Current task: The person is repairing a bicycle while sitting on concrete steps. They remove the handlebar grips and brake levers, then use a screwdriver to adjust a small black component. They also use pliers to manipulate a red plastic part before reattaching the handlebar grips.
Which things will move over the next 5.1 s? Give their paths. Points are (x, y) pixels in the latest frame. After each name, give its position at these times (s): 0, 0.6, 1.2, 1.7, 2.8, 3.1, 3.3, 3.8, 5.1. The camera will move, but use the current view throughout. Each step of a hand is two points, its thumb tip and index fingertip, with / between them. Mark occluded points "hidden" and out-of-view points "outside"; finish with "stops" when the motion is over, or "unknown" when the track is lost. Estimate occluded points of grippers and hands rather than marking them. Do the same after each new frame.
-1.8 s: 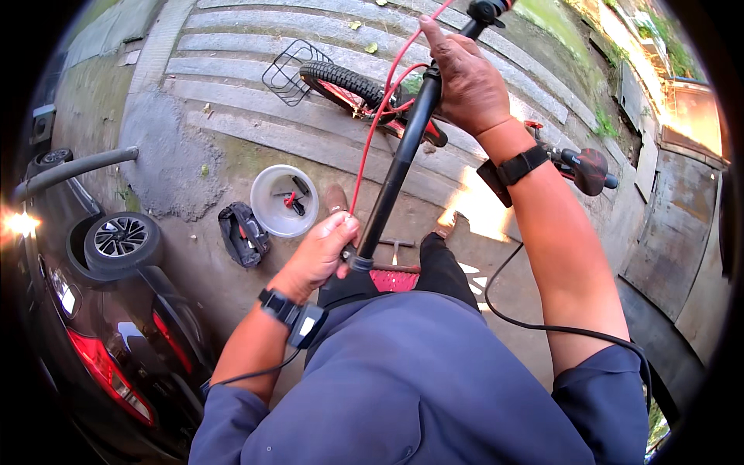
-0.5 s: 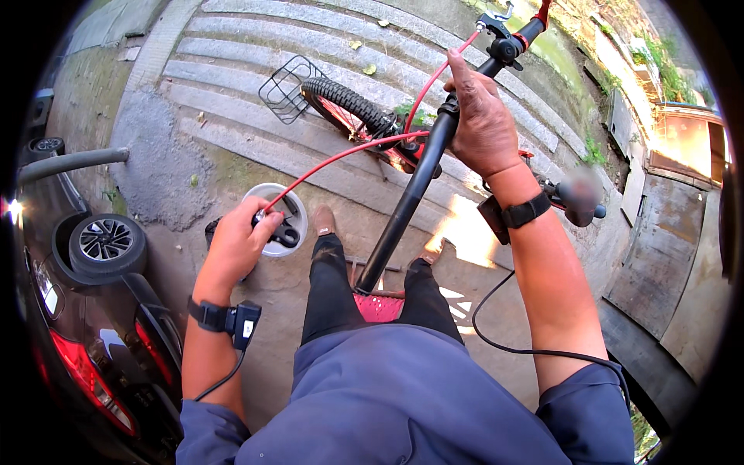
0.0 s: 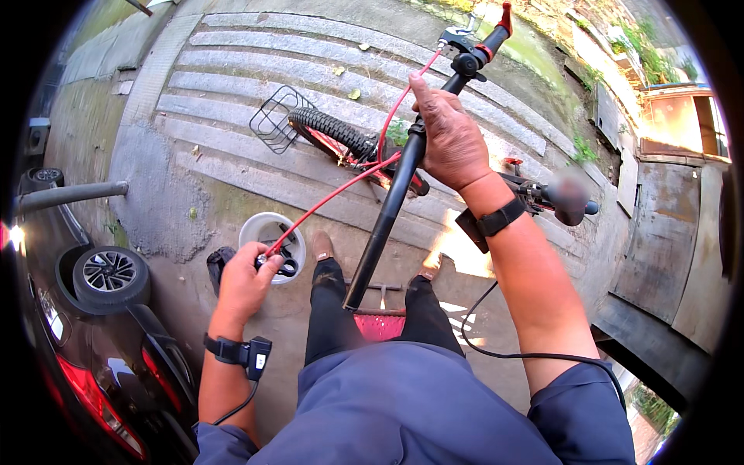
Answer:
black and red bicycle: (413, 165) (412, 162) (410, 164) (407, 165) (429, 155) (441, 171) stops
brake lever with red cable: (279, 260) (338, 285) (443, 196) stops
left hand: (278, 260)/(270, 258) (347, 287)/(340, 284) (372, 299)/(367, 285) (364, 298)/(359, 289) (325, 259)/(321, 255) (325, 262)/(322, 258) (331, 273)/(328, 269) (343, 275)/(341, 272) (371, 258)/(367, 246)
right hand: (421, 134)/(413, 75) (423, 131)/(412, 73) (419, 132)/(411, 72) (418, 130)/(411, 70) (425, 138)/(446, 114) (448, 201)/(494, 186) (437, 249)/(470, 230) (428, 278)/(435, 249) (408, 255)/(412, 232)

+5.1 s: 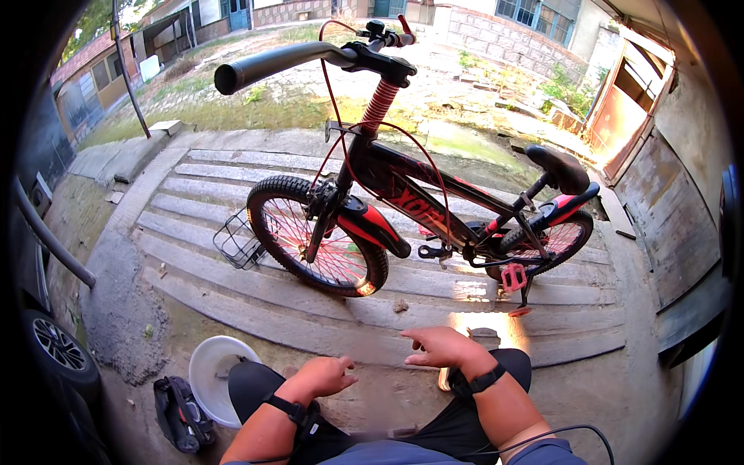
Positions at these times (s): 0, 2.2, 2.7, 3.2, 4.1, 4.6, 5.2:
black and red bicycle: (413, 195) hidden hidden (419, 205) (420, 202) (428, 203) (433, 207)
right hand: (408, 361)/(405, 331) (537, 217)/(541, 212) (547, 248)/(548, 243) (531, 251)/(534, 245) (511, 255)/(517, 247) stops

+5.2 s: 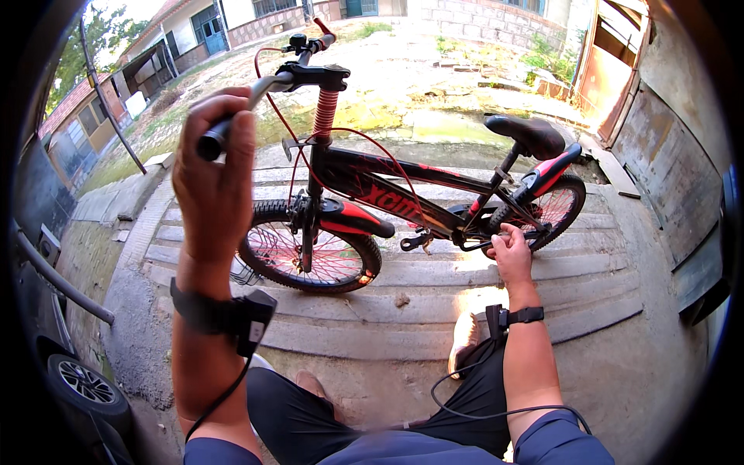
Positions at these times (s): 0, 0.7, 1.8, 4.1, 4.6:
black and red bicycle: (395, 200) (333, 195) (424, 200) hidden hidden
black folding hex key multi-tool: hidden hidden hidden (277, 406) (262, 394)
left hand: (245, 114)/(241, 104) (424, 199)/(432, 139) (310, 314)/(293, 293) (283, 407)/(275, 411) (261, 395)/(262, 391)
right hand: (494, 237)/(500, 228) (418, 207)/(439, 122) (555, 154)/(545, 143) unknown

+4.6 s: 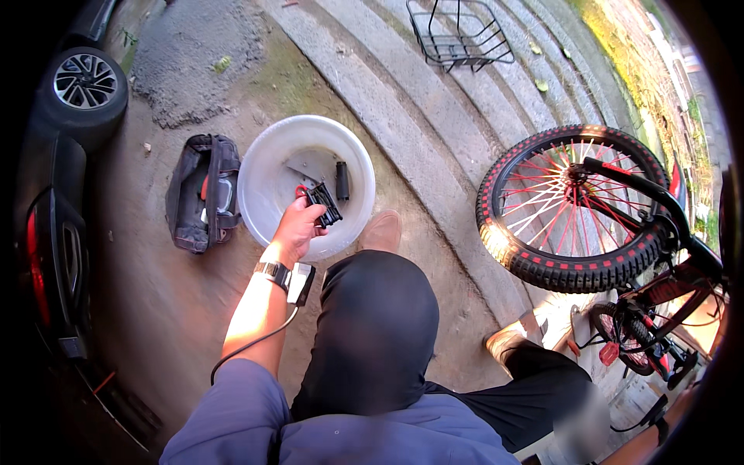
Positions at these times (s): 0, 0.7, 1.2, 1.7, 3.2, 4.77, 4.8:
black folding hex key multi-tool: (322, 205) (468, 369) (596, 411) (605, 371) (583, 376) (585, 368) (584, 369)
left hand: (322, 207)/(325, 199) (465, 377)/(514, 328) (600, 406)/(633, 352) (610, 369)/(628, 330) (614, 347)/(618, 330) (624, 346)/(604, 337) (623, 350)/(603, 341)

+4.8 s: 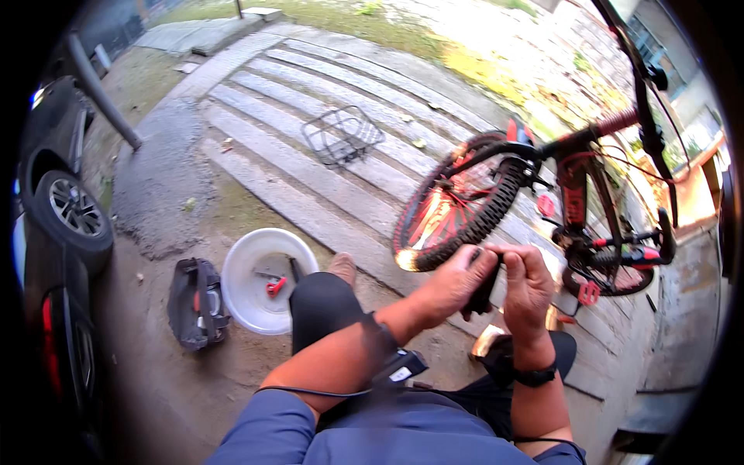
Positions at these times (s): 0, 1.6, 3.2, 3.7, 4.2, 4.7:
black and red bicycle: (574, 198) (574, 198) (582, 148) (604, 146) (626, 141) (616, 151)
black folding hex key multi-tool: (481, 282) (469, 284) (513, 72) (504, 26) (505, 11) (511, 4)
left hand: (490, 246)/(497, 262) (476, 287)/(486, 245) (527, 92)/(504, 49) (512, 42)/outside (518, 27)/outside (526, 20)/outside
right hand: (510, 254)/(500, 253) (610, 200)/(613, 193) outside outside unknown

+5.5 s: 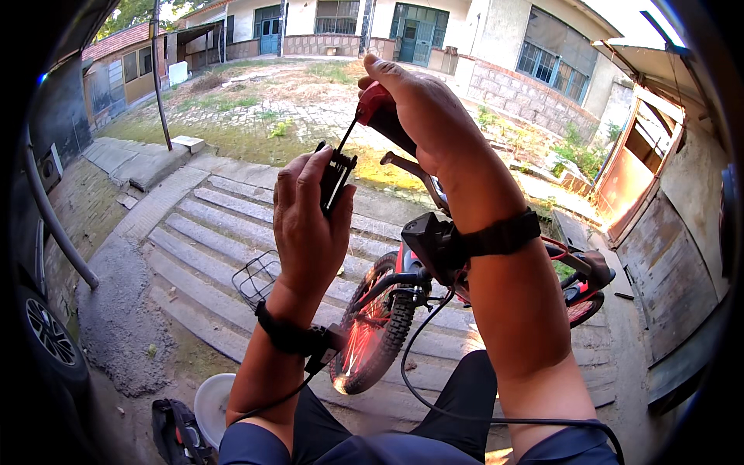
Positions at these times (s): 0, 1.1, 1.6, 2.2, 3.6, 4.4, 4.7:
black folding hex key multi-tool: (334, 180) (324, 159) (328, 164) (326, 164) (330, 185) stops
left hand: (346, 188)/(328, 152) (328, 173)/(327, 135) (335, 172)/(329, 133) (335, 175)/(316, 132) (342, 180)/(341, 157) (297, 153)/(329, 162) (336, 168)/(311, 154)
right hand: (367, 65)/(360, 91) (368, 72)/(359, 96) (369, 75)/(358, 101) (361, 77)/(355, 103) (367, 81)/(356, 105) stops

